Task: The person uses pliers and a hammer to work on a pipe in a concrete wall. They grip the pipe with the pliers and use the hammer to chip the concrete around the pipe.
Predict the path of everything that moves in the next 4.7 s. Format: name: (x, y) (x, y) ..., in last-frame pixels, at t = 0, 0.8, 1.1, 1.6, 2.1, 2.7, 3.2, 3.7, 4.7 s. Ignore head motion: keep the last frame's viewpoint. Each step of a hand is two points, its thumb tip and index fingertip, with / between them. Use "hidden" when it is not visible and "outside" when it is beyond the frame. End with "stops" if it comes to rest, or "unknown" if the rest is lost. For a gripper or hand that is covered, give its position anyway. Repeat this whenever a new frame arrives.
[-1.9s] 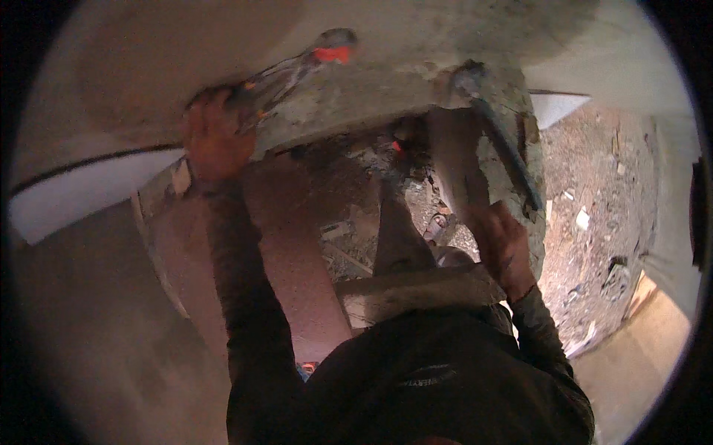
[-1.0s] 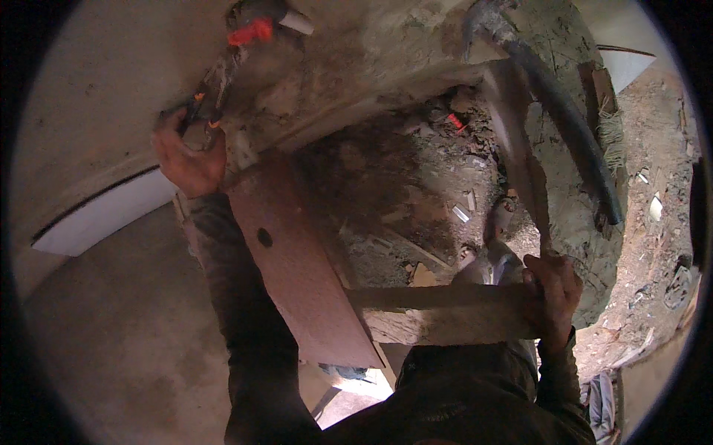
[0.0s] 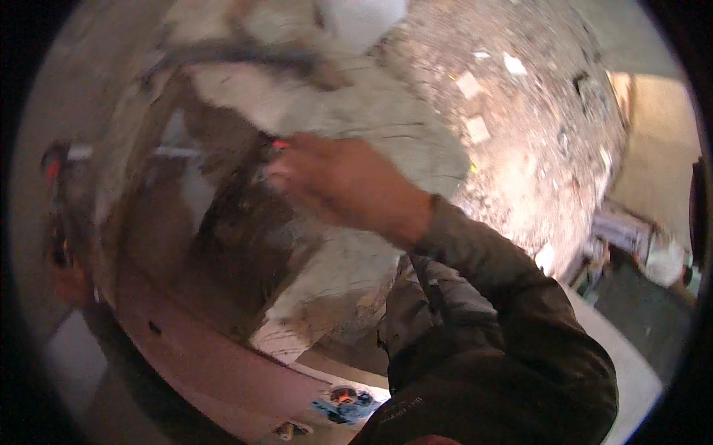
pliers with black and yellow handles: (59, 222) (54, 220) (53, 221) (65, 233) (71, 204) (71, 205) (76, 205) (67, 203) (64, 214)
left hand: (67, 241)/(51, 240) (63, 225)/(46, 219) (64, 236)/(47, 230) (82, 241)/(62, 229) (83, 233)/(62, 236) (83, 231)/(62, 234) (88, 234)/(65, 235) (74, 232)/(52, 229) (74, 236)/(54, 240)
right hand: (295, 191)/(280, 171) (268, 199)/(271, 186) (262, 186)/(260, 175) (281, 183)/(274, 173) (316, 160)/(307, 152) (315, 156)/(314, 151) (316, 159)/(312, 151) (302, 158)/(297, 142) (284, 171)/(284, 161)

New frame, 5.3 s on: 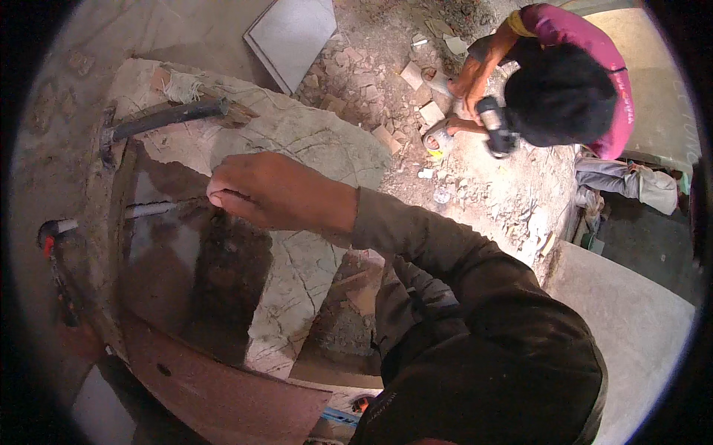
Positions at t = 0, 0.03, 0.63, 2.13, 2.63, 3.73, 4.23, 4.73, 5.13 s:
pliers with black and yellow handles: (61, 289) (61, 287) (62, 275) (63, 276) (63, 283) (51, 278) (61, 287) (61, 273) (62, 272)
right hand: (220, 206)/(221, 198) (221, 205)/(222, 197) (239, 195)/(230, 188) (242, 189)/(240, 183) (229, 201)/(231, 191) (229, 193)/(229, 181) (244, 175)/(240, 167) (242, 175)/(245, 173) (242, 171)/(245, 167)

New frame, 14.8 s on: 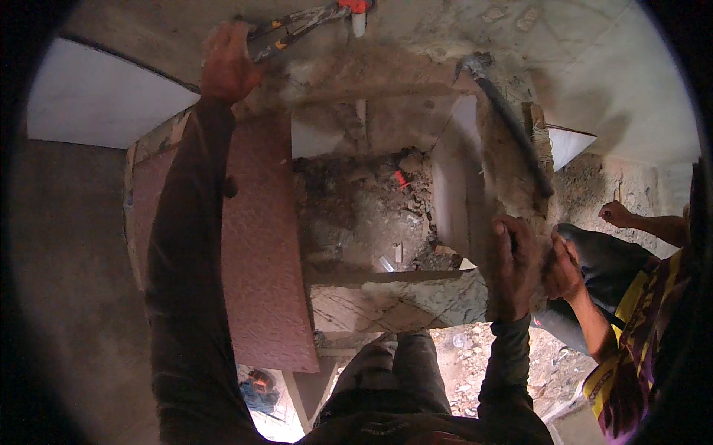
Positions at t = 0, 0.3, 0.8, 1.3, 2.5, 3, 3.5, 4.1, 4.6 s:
pliers with black and yellow handles: (292, 27) (301, 28) (305, 33) (293, 27) hidden hidden (253, 42) (278, 23) (280, 31)
left hand: (268, 55)/(252, 28) (276, 55)/(255, 29) (270, 77)/(255, 39) (268, 55)/(259, 12) (252, 29)/outside unknown
right hand: (499, 228)/(499, 222) (497, 229)/(498, 223) (490, 231)/(492, 223) (493, 230)/(495, 224) (405, 15)/(396, 6) (421, 175)/(424, 166) (424, 178)/(423, 169) (403, 158)/(402, 143) (463, 230)/(462, 212)

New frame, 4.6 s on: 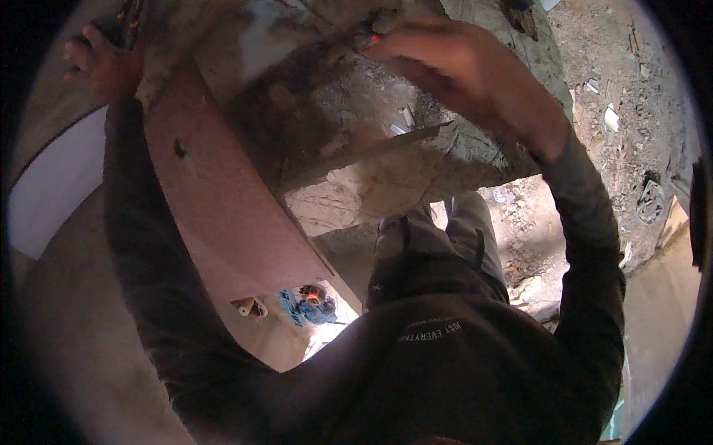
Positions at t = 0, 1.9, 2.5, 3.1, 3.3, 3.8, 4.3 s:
pliers with black and yellow handles: (131, 17) (228, 129) (243, 140) (249, 143) (252, 143) (246, 144) (260, 152)
left hand: (148, 27)/(90, 29) (230, 178)/(216, 176) (245, 173)/(231, 156) (251, 181)/(236, 161) (252, 179)/(238, 162) (249, 172)/(234, 157) (259, 179)/(246, 167)
right hand: (403, 80)/(393, 57) outside outside unknown

